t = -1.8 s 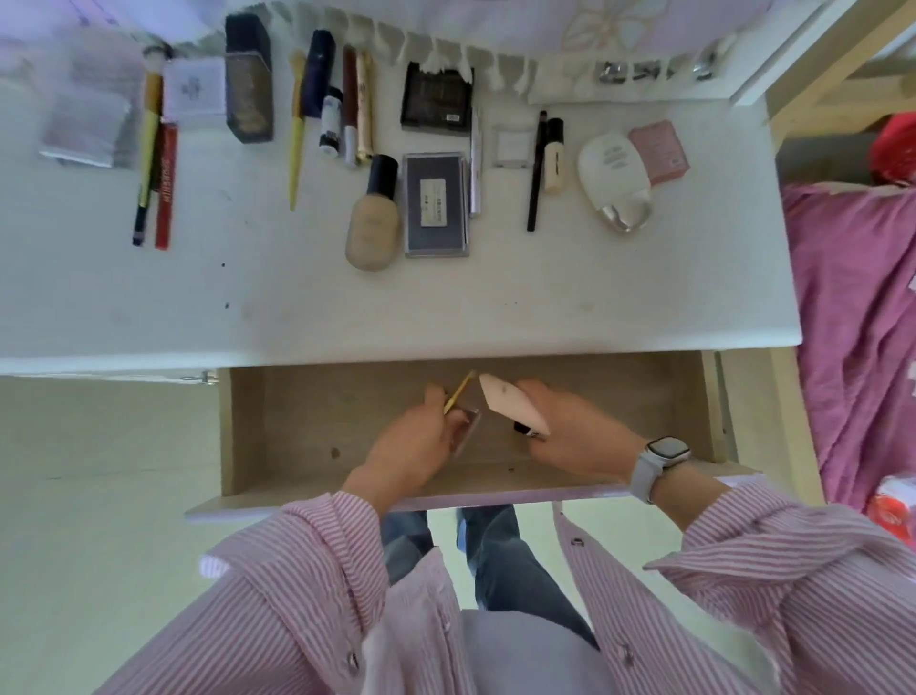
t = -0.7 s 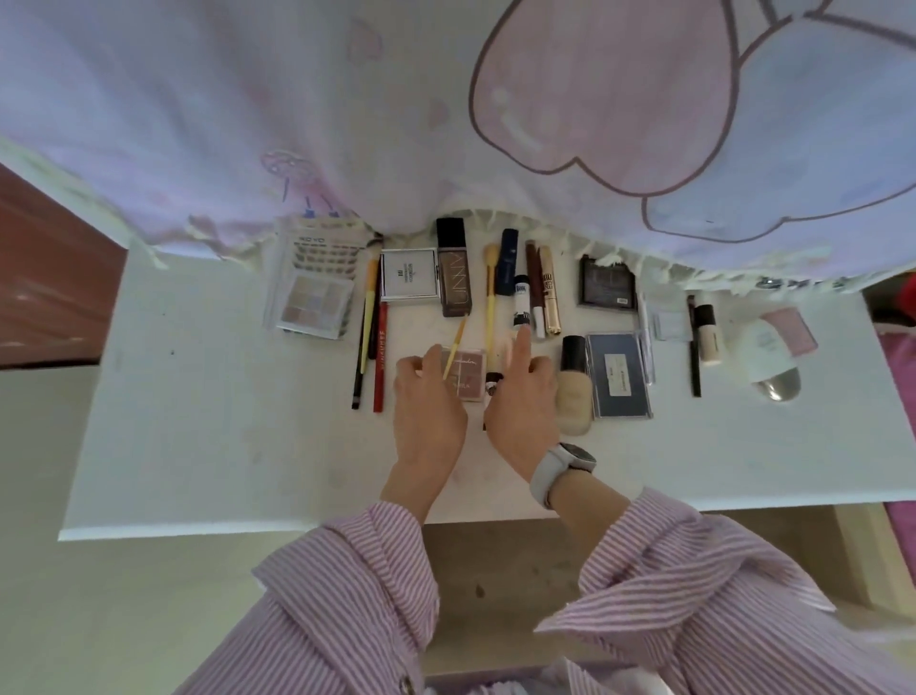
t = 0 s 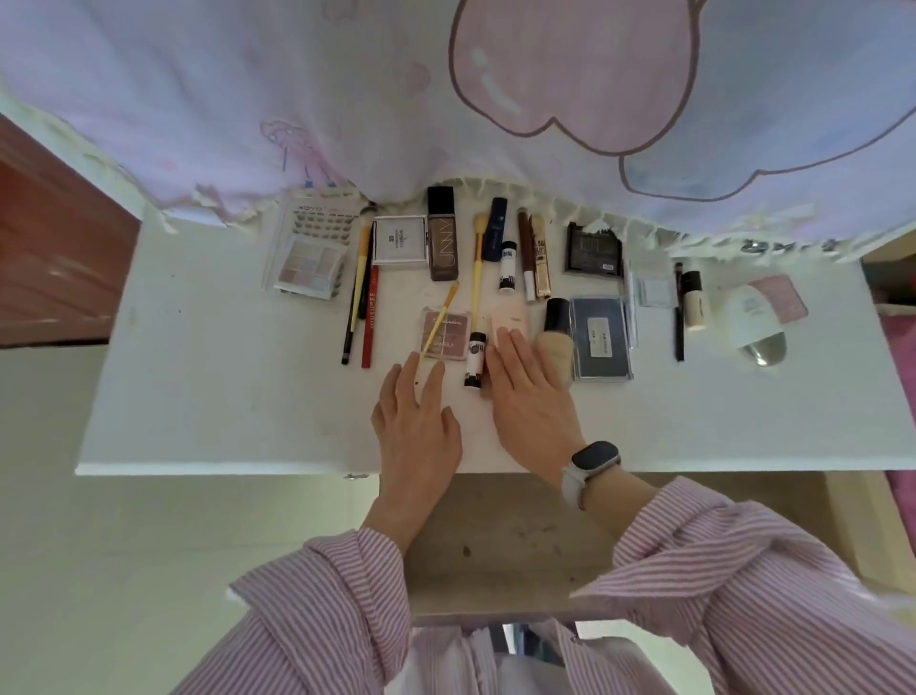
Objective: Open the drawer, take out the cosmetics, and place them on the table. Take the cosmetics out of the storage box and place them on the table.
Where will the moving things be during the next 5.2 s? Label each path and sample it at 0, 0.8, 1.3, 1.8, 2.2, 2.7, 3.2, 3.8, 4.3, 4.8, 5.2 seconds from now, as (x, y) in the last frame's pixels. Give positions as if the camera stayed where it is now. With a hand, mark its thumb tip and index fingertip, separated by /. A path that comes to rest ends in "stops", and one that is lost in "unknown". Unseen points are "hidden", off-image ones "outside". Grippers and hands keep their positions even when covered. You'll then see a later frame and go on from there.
lilac-fronted wooden drawer: (522, 552) (605, 532) (608, 511) (607, 493) (605, 470) (592, 476) (592, 476) hidden hidden hidden hidden
left hand: (443, 416)/(437, 372) (551, 607)/(551, 598) (544, 551)/(557, 499) (545, 521)/(546, 458) (538, 462)/(545, 427) (561, 487)/(547, 445) outside unknown
right hand: (502, 394)/(498, 361) (716, 610)/(715, 598) (700, 551)/(697, 485) (697, 519)/(709, 452) (685, 470)/(702, 427) (684, 490)/(669, 455) outside unknown

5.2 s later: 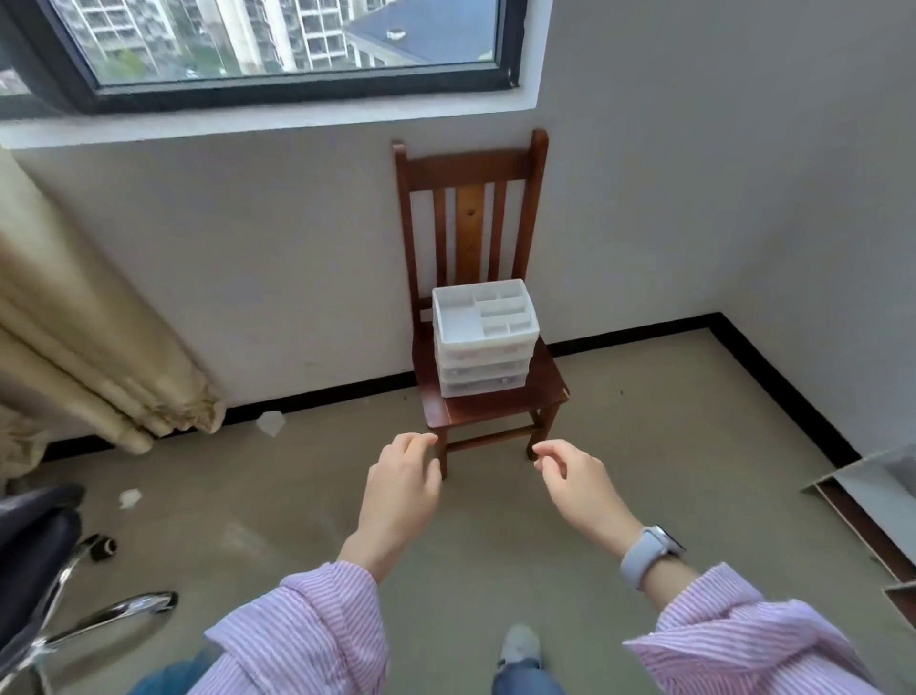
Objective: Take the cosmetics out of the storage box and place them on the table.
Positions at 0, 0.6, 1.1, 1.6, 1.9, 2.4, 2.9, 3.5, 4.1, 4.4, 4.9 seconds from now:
clear plastic drawer: (487, 354) (487, 354) (498, 353) (493, 365) (493, 373) (495, 378) (493, 391) (486, 361) (488, 362) (485, 378) (479, 373)
round pink compact: hidden hidden hidden (477, 314) (477, 314) (477, 314) (484, 357) (472, 362) stops
square peach eyeshadow palette: hidden hidden hidden (501, 313) (501, 313) (501, 313) (503, 335) (500, 330) stops
left hand: (431, 460)/(432, 435) (452, 368)/(454, 343) (455, 360)/(454, 348) (459, 399)/(464, 382) (451, 401)/(464, 392) (466, 407)/(470, 402) (469, 414)/(469, 381) (466, 381)/(465, 379) (444, 372)/(445, 380) (442, 382)/(438, 393) (448, 401)/(446, 388)
right hand: (547, 461)/(529, 452) (499, 366)/(501, 363) (489, 379)/(490, 361) (515, 385)/(506, 379) (514, 399)/(507, 388) (508, 391)/(505, 397) (512, 396)/(510, 373) (509, 387)/(504, 366) (523, 389)/(535, 389) (528, 401)/(532, 406) (523, 405)/(525, 398)

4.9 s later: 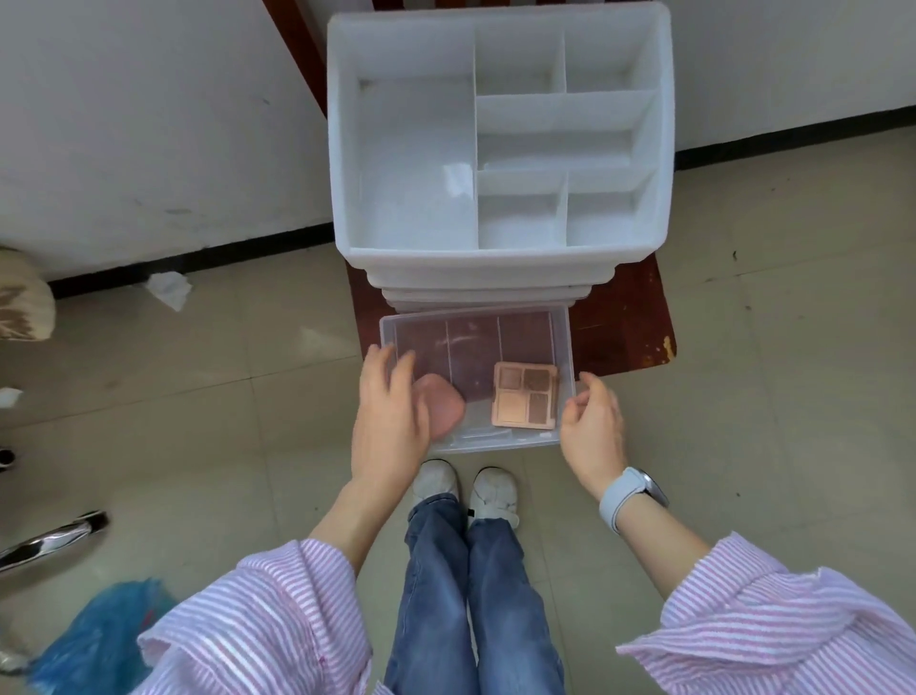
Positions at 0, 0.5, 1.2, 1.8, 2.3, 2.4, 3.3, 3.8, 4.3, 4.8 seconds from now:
clear plastic drawer: (478, 377) (471, 365) (471, 365) (477, 374) (496, 417) (495, 410) (526, 371) (488, 277) stops
clear plastic drawer: (484, 294) (484, 294) (484, 294) (484, 294) (484, 294) (484, 294) (484, 294) (484, 294) (493, 297) (501, 330)
square peach eyeshadow palette: (524, 396) (510, 397) (473, 402) (371, 447) (345, 454) (329, 443) (313, 437) (309, 414) (370, 329) (389, 327)
left hand: (408, 395)/(405, 358) (453, 432)/(439, 386) (455, 364)/(463, 366) (364, 416)/(349, 404) (342, 418)/(322, 399) (324, 404)/(303, 384) (304, 395)/(285, 377) (304, 375)/(284, 357) (377, 344)/(360, 239) (400, 335)/(387, 234)
right hand: (575, 398)/(582, 369) (531, 400)/(526, 357) (492, 378)/(478, 367) (491, 434)/(487, 441) (546, 474)/(529, 478) (548, 464)/(531, 470) (566, 430)/(555, 435) (505, 306)/(492, 272) (492, 319)/(495, 289) (489, 379)/(482, 363)

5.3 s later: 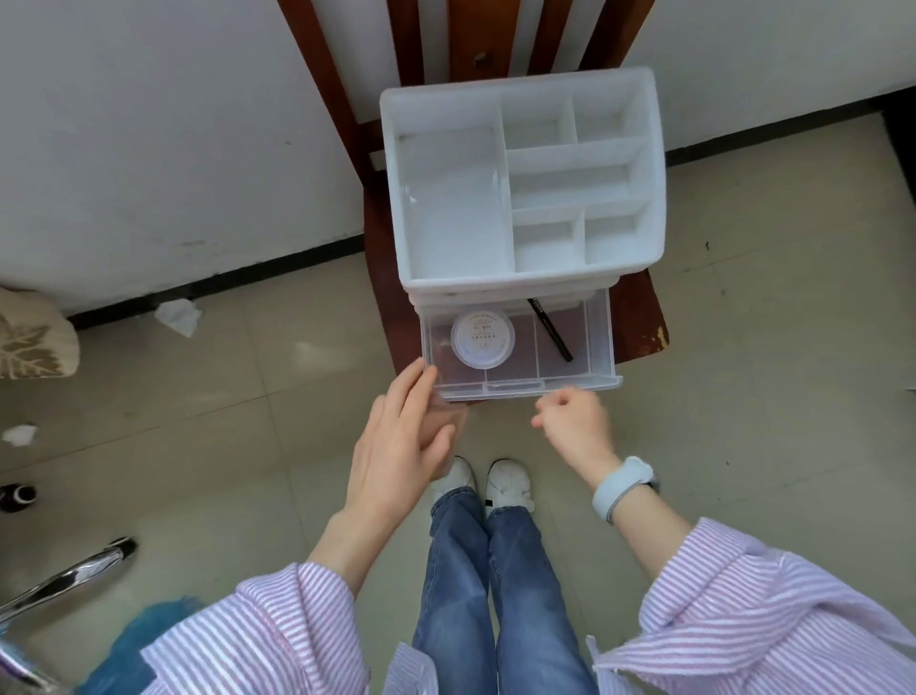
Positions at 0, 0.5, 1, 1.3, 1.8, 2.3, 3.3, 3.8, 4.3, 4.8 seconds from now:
clear plastic drawer: (520, 347) (520, 347) (520, 347) (520, 347) (520, 352) (515, 326) (509, 307) (509, 307) (509, 307) hidden
square peach eyeshadow palette: (445, 421) (443, 440) (442, 429) (447, 437) (448, 432) (452, 399) (541, 539) outside outside hidden
round silver-white powder jar: (482, 338) (482, 338) (482, 338) (476, 345) (538, 414) (527, 371) (628, 496) outside outside hidden
black makeup pencil: (551, 330) (527, 319) (472, 336) (452, 353) (557, 395) (526, 367) (824, 588) hidden hidden hidden
left hand: (447, 426)/(432, 360) (448, 422)/(431, 361) (443, 427)/(435, 379) (448, 434)/(442, 388) (448, 434)/(440, 383) (452, 403)/(446, 347) (539, 479)/(530, 441) (581, 637)/(605, 611) outside outside
right hand: (551, 399)/(537, 406) (546, 343)/(555, 328) (465, 360)/(506, 302) (463, 363)/(504, 314) (537, 399)/(538, 409) (509, 380)/(535, 344) (553, 490)/(567, 418) (765, 614)/(738, 593) outside outside

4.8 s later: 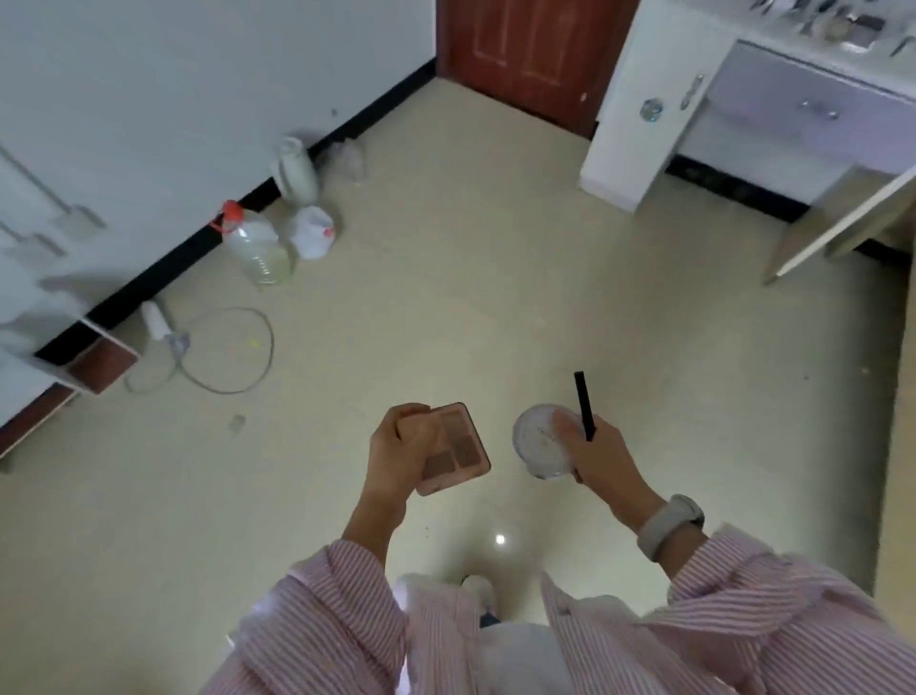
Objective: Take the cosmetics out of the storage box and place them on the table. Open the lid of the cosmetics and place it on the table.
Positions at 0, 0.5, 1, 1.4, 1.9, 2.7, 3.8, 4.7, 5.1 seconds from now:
square peach eyeshadow palette: (447, 447) (617, 212) (725, 91) (755, 31) outside outside outside stops
round silver-white powder jar: (547, 440) (694, 218) (786, 92) (819, 22) outside outside stops
black makeup pencil: (584, 406) (742, 184) (832, 61) outside outside outside outside hidden hidden
left hand: (432, 424)/(432, 409) (611, 197)/(615, 189) (721, 84)/(726, 75) (749, 26)/(743, 24) outside outside outside outside outside
right hand: (552, 413)/(559, 437) (705, 216)/(707, 231) (795, 98)/(787, 111) (822, 34)/(820, 42) outside/(746, 10) outside outside outside outside

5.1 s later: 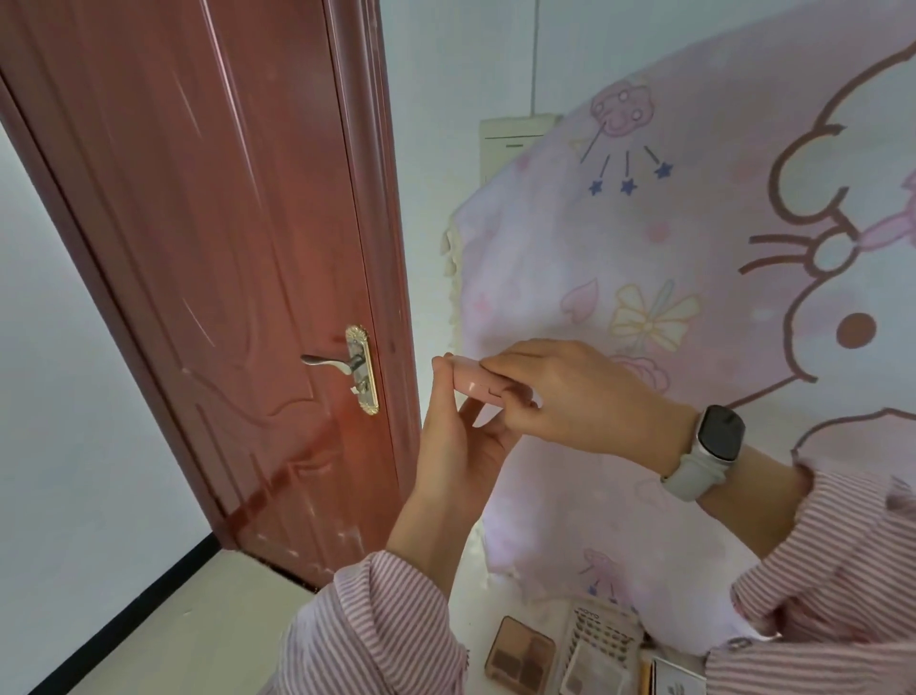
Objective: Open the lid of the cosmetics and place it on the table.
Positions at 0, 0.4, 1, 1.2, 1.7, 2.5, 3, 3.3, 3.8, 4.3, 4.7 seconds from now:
round pink compact: (481, 381) (483, 398) (463, 591) (441, 596) (472, 592) (472, 606) stops
round silver-white powder jar: outside outside outside outside outside outside (511, 610) (495, 569) (412, 451) (427, 471) (473, 495)
left hand: (455, 355)/(504, 368) (446, 374)/(500, 379) (441, 561)/(453, 576) (434, 592)/(426, 586) (472, 620)/(462, 584) outside (487, 577)/(537, 596) (469, 530)/(519, 542) (401, 437)/(418, 420) (404, 434)/(449, 414) (453, 456)/(489, 438)
right hand: (503, 389)/(492, 381) (500, 351)/(498, 367) (502, 570)/(497, 557) (480, 589)/(476, 578) (509, 601)/(510, 586) outside (484, 653)/(511, 550) (473, 606)/(484, 505) (411, 468)/(446, 443) (423, 492)/(450, 456) (463, 490)/(475, 441)

